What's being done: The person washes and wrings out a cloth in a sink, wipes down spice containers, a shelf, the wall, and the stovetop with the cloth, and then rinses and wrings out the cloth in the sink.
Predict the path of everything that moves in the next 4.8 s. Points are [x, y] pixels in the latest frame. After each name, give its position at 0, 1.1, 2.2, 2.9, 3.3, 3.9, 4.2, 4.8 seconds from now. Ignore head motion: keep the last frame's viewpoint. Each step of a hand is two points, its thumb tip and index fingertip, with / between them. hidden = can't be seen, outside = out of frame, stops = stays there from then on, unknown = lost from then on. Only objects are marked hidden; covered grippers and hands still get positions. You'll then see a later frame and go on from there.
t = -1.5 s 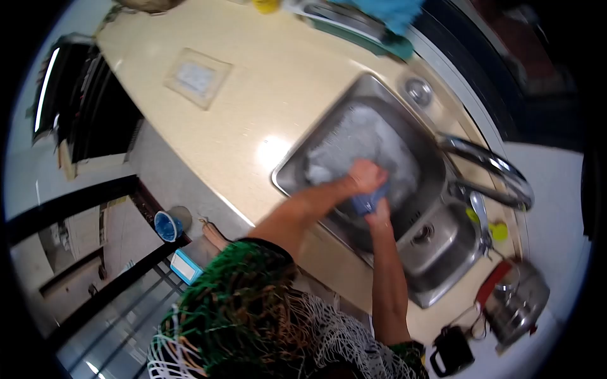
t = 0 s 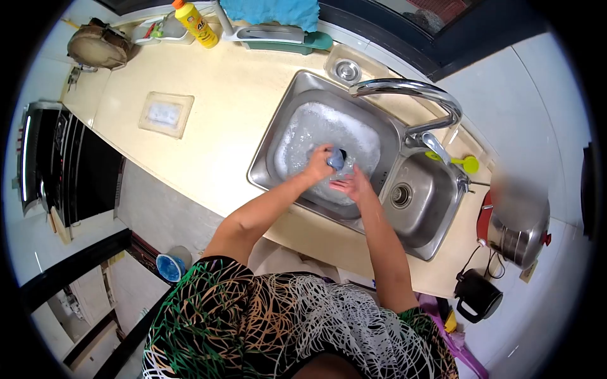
navy and gray cloth: [336, 158] [337, 182] [334, 169] [319, 169] [317, 165] [314, 149] [302, 154] [306, 176]
curved chrome faucet spout: [422, 90] [422, 90] [422, 90] [422, 90] [422, 90] [422, 90] [431, 109] [482, 151]
left hand: [332, 170]/[334, 157] [329, 151]/[353, 152] [338, 169]/[346, 147] [310, 168]/[319, 159] [309, 165]/[311, 160] [308, 161]/[310, 136] [309, 131]/[308, 140] [317, 164]/[318, 166]
right hand: [354, 162]/[344, 170] [346, 178]/[328, 170] [321, 174]/[328, 173] [311, 181]/[320, 171] [319, 172]/[324, 170] [341, 108]/[381, 93] [375, 106]/[376, 107] [459, 201]/[475, 213]

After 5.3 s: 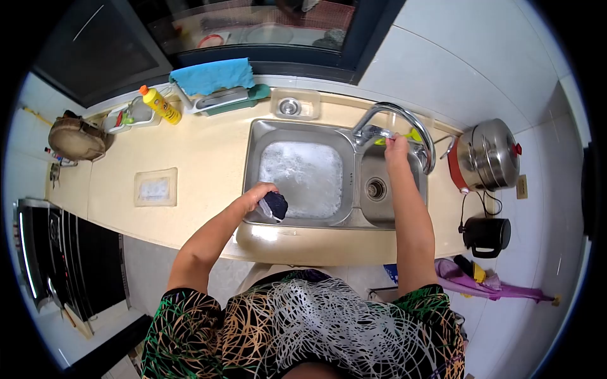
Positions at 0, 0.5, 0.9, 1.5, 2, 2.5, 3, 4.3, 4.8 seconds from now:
navy and gray cloth: [273, 206] [276, 207] [263, 217] [272, 201] [301, 209] [300, 206] [299, 209] [352, 223] [349, 219]
round metal sink stopper: [289, 107] [289, 107] [286, 108] [295, 120] [321, 174] [316, 173] [317, 179] [353, 191] [345, 185]
left hand: [277, 190]/[279, 193] [277, 189]/[280, 193] [267, 198]/[270, 202] [275, 166]/[284, 176] [310, 181]/[311, 189] [307, 179]/[310, 182] [308, 183]/[309, 186] [352, 198]/[352, 199] [346, 192]/[346, 193]
right hand: [391, 132]/[394, 131] [308, 112]/[312, 111] [286, 111]/[294, 104] [303, 113]/[305, 120] [333, 161]/[330, 171] [373, 130]/[380, 131] [378, 131]/[387, 133] [381, 170]/[369, 170] [377, 182]/[369, 188]

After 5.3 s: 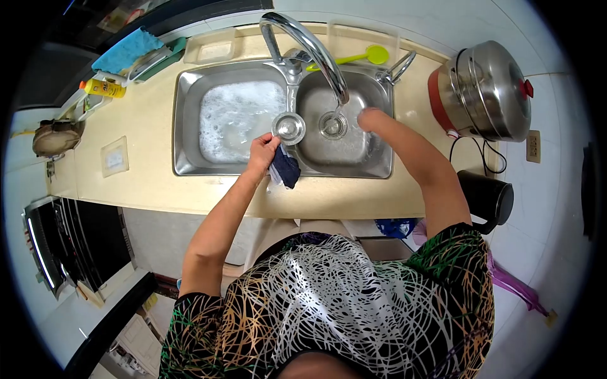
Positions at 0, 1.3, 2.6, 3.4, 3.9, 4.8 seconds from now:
navy and gray cloth: [284, 168] [293, 173] [311, 162] [328, 147] [346, 143] [352, 150]
curved chrome faucet spout: [307, 39] [307, 39] [307, 39] [307, 39] [308, 44] [316, 25]
round metal sink stopper: [288, 128] [331, 121] stops
left hand: [279, 137]/[283, 140] [295, 140]/[299, 152] [310, 134]/[314, 141] [311, 126]/[316, 131] [333, 115]/[329, 90] [348, 146]/[359, 128]
right hand: [356, 129]/[355, 130] [339, 110]/[342, 108] [321, 134]/[333, 116] [336, 126]/[326, 139] [344, 139]/[355, 145] [364, 146]/[351, 137]

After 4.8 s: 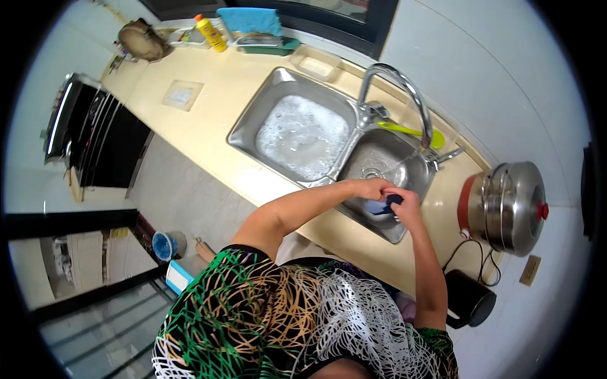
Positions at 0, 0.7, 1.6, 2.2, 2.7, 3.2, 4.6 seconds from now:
navy and gray cloth: [383, 204] [389, 212] [381, 183] [382, 192] [380, 183] [386, 193] [382, 184]
left hand: [381, 199]/[396, 189] [373, 218]/[383, 207] [363, 186]/[369, 172] [402, 202]/[397, 200] [375, 161]/[377, 154] [408, 202]/[401, 202] [378, 162]/[378, 151]
right hand: [395, 204]/[388, 192] [401, 218]/[398, 208] [388, 209]/[394, 200] [399, 191]/[385, 184] [393, 189]/[389, 194] [400, 186]/[387, 180] [401, 189]/[394, 193]

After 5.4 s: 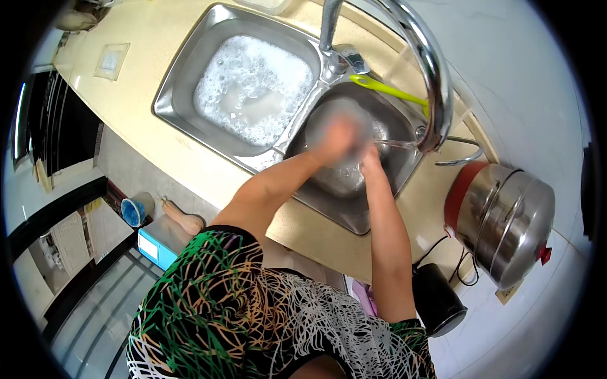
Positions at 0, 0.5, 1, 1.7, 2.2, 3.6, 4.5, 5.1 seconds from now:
navy and gray cloth: [353, 152] [353, 158] [355, 163] [389, 159] [382, 163] [349, 157] [389, 164] [374, 152]
left hand: [357, 139]/[357, 135] [357, 163]/[378, 142] [338, 148]/[343, 138] [363, 137]/[363, 128] [387, 148]/[396, 139] [372, 128]/[366, 117] [393, 170]/[385, 160] [345, 150]/[350, 140]
right hand: [361, 134]/[357, 136] [378, 148]/[375, 137] [385, 178]/[392, 162] [431, 178]/[434, 175] [408, 161]/[411, 155] [363, 139]/[350, 134] [376, 142]/[362, 136] [412, 146]/[404, 137]

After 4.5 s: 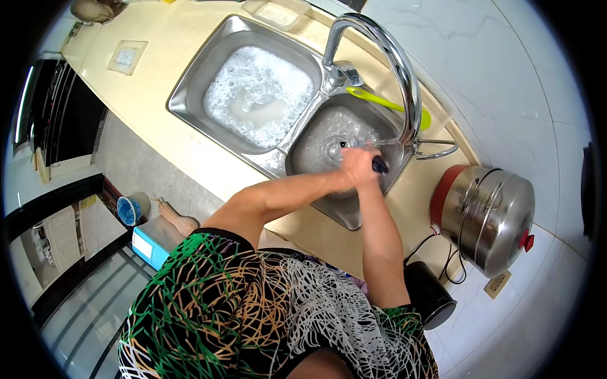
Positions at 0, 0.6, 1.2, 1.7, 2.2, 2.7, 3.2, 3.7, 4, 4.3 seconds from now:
navy and gray cloth: [378, 165] [366, 153] [372, 149] [339, 159] [324, 151] [335, 167] [338, 150] [334, 176] [328, 193] [330, 180]
left hand: [382, 169]/[375, 160] [340, 152]/[345, 144] [356, 150]/[358, 133] [345, 158]/[354, 144] [325, 144]/[335, 137] [329, 132]/[347, 131] [340, 139]/[333, 133] [319, 177]/[342, 150] [322, 181]/[337, 179] [320, 179]/[329, 170]
right hand: [367, 146]/[355, 141] [397, 146]/[391, 140] [397, 145]/[397, 137] [357, 105]/[357, 77] [363, 151]/[365, 149] [369, 162]/[325, 152] [330, 172]/[341, 164] [341, 175]/[326, 180] [329, 194]/[318, 197] [334, 194]/[338, 182]

